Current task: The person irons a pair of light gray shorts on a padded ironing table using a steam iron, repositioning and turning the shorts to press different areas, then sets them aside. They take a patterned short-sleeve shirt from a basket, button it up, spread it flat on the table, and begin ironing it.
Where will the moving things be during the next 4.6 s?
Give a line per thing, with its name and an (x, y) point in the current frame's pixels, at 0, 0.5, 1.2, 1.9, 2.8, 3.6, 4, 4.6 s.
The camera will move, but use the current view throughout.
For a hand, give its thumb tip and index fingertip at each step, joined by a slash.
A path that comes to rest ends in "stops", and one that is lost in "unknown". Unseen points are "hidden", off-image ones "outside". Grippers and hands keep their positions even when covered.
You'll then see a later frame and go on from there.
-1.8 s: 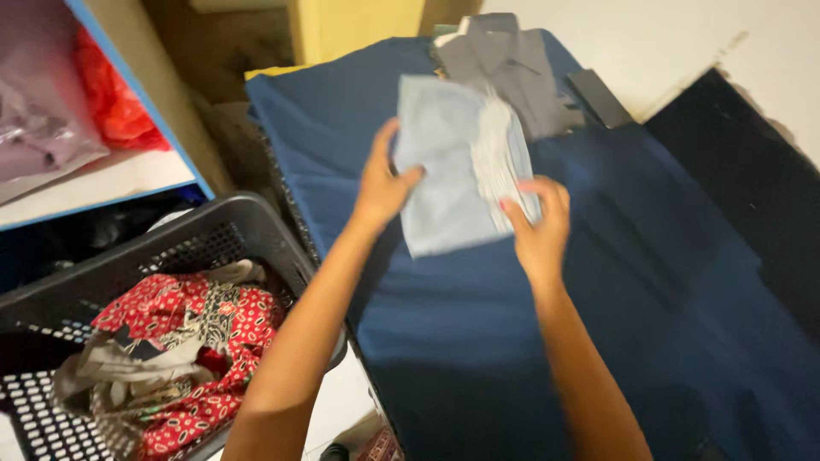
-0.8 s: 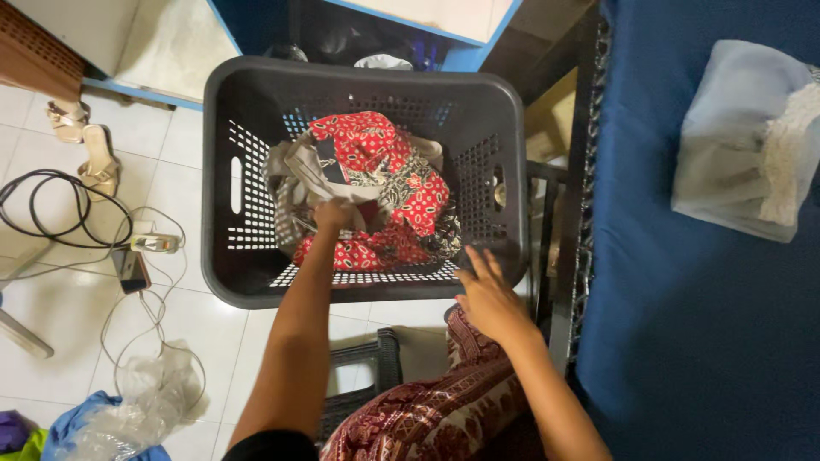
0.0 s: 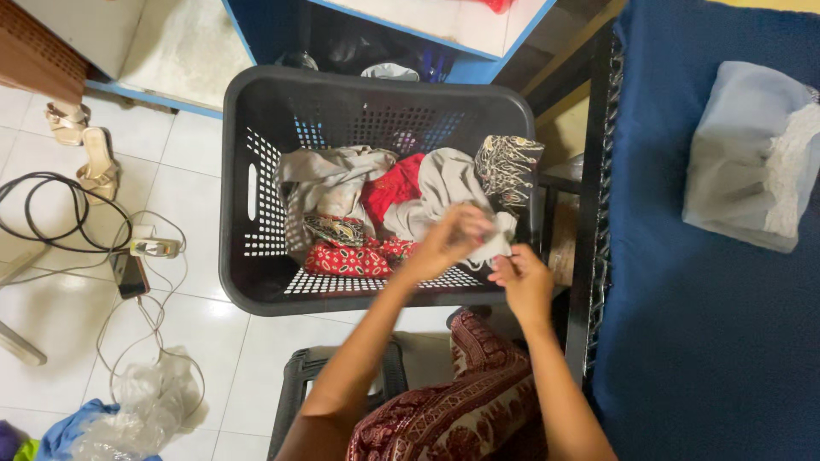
cream patterned short-sleeve shirt: (320, 190) (327, 183) (532, 222) outside outside outside outside outside
beige elastic-waist shorts: (451, 205) (434, 222) stops
left hand: (473, 242)/(476, 223) (334, 193)/(323, 197) (531, 235)/(524, 96) outside outside outside (773, 424)/(772, 422) outside
right hand: (495, 257)/(499, 246) (476, 300)/(483, 274) (553, 232)/(579, 201) (761, 369)/(774, 348) outside outside outside outside

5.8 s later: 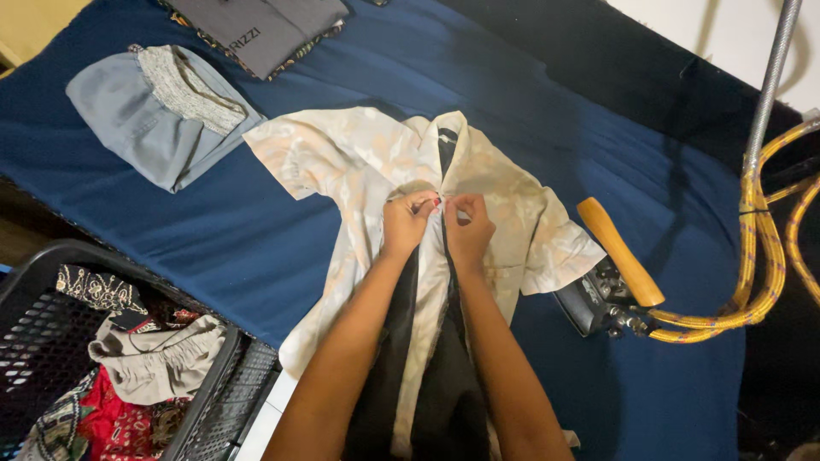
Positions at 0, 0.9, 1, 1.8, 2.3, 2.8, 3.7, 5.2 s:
left hand: (436, 198)/(438, 192) (439, 194)/(439, 190) (442, 196)/(441, 192) (406, 201)/(398, 173) (433, 228)/(429, 220) stops
right hand: (448, 202)/(457, 200) (446, 202)/(461, 194) (449, 204)/(459, 194) (463, 237)/(463, 228) (458, 229)/(465, 217) (447, 235)/(461, 225) (446, 239)/(451, 232) (442, 235)/(443, 232)

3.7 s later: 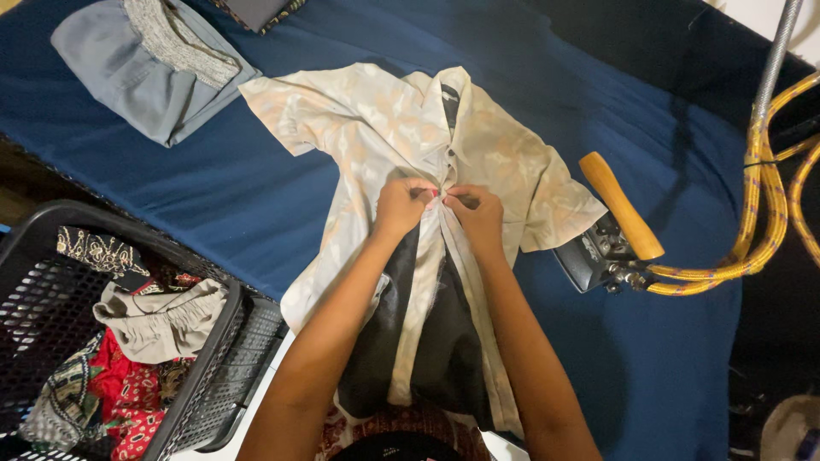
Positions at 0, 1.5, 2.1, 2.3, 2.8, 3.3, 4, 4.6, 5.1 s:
cream patterned short-sleeve shirt: (425, 230) (422, 227) (423, 233) (422, 223) (418, 196) (419, 200) (416, 214) stops
left hand: (431, 192)/(435, 189) (432, 185)/(430, 184) (394, 101)/(391, 56) (389, 80)/(377, 71) (402, 63)/(383, 45) (363, 298)/(346, 280) (405, 243)/(391, 248) (434, 168)/(427, 166) (427, 172)/(426, 169)
right hand: (447, 199)/(451, 192) (443, 194)/(444, 192) (499, 131)/(513, 103) (513, 122)/(526, 116) (507, 100)/(521, 72) (507, 324)/(527, 306) (464, 251)/(464, 248) (458, 177)/(464, 167) (444, 181)/(451, 175)

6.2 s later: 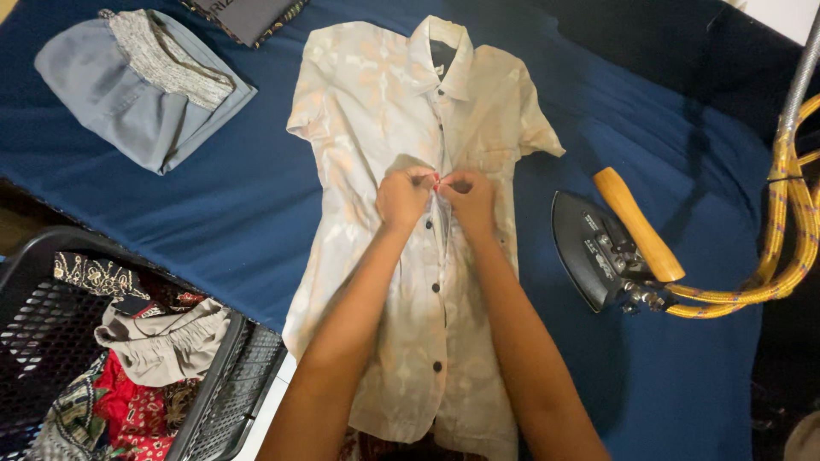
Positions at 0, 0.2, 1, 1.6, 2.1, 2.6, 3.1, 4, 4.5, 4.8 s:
left hand: (435, 173)/(432, 169) (431, 173)/(430, 169) (429, 227)/(427, 219) (434, 224)/(433, 220) (433, 226)/(432, 222) (435, 224)/(434, 220) (439, 225)/(433, 219) (430, 215)/(431, 213) (426, 247)/(428, 245) (433, 279)/(432, 272)
right hand: (440, 187)/(442, 186) (442, 182)/(444, 183) (451, 220)/(451, 214) (459, 224)/(462, 210) (452, 227)/(456, 222) (452, 224)/(449, 219) (442, 233)/(444, 228) (444, 225)/(443, 222) (436, 264)/(455, 249) (448, 268)/(452, 258)

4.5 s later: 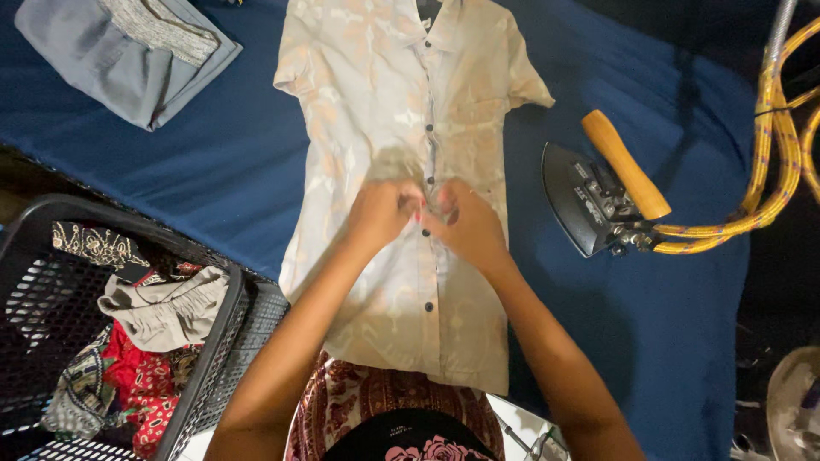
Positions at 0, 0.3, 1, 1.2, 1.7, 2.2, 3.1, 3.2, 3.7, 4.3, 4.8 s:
left hand: (419, 203)/(421, 201) (427, 235)/(426, 228) (430, 238)/(421, 234) (433, 240)/(432, 236) (436, 237)/(434, 235) (435, 238)/(432, 233) (435, 237)/(435, 235) (434, 238)/(435, 235) (434, 238)/(428, 233) (426, 216)/(416, 206) (436, 248)/(420, 248)
right hand: (430, 220)/(448, 204) (442, 225)/(446, 215) (454, 241)/(460, 234) (456, 240)/(456, 234) (450, 236)/(451, 232) (452, 237)/(457, 234) (449, 243)/(451, 237) (451, 242)/(449, 238) (439, 245)/(447, 240) (442, 222)/(446, 219) (448, 254)/(463, 244)

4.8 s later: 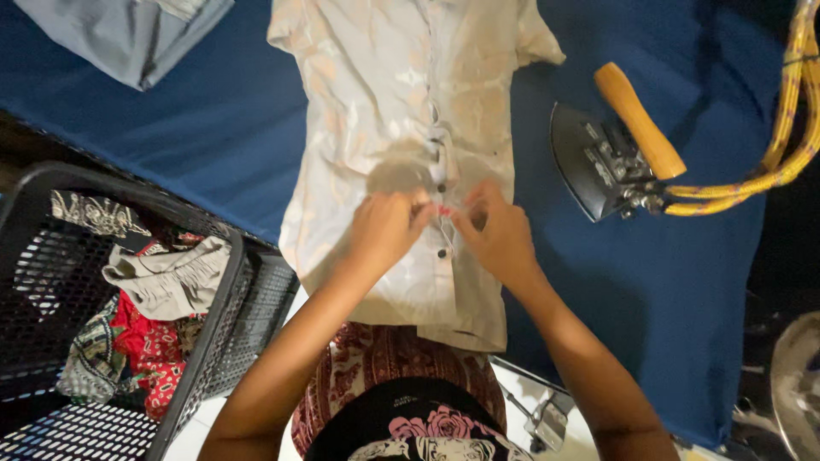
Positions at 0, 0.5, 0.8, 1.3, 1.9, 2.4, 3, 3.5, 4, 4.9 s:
cream patterned short-sleeve shirt: (413, 141) (414, 135) (413, 138) (412, 142) (414, 142) (412, 143) (412, 142) (412, 141) (410, 144) (401, 125)
steam iron with wooden handle: (612, 147) (612, 147) (612, 147) (612, 147) (612, 147) (612, 147) (612, 147) (612, 147) (612, 147) (630, 130)
left hand: (439, 213)/(424, 214) (434, 252)/(435, 243) (431, 256)/(433, 242) (430, 259)/(423, 229) (455, 256)/(452, 247) (448, 254)/(450, 251) (442, 245)/(442, 239) (432, 242)/(427, 238) (428, 237)/(408, 219) (527, 52)/(535, 49)
right hand: (452, 220)/(467, 210) (479, 200)/(475, 210) (493, 215)/(503, 203) (487, 261)/(493, 252) (475, 255)/(475, 251) (464, 246)/(460, 245) (458, 249)/(458, 248) (440, 253)/(448, 251) (446, 246)/(450, 242) (642, 113)/(663, 116)

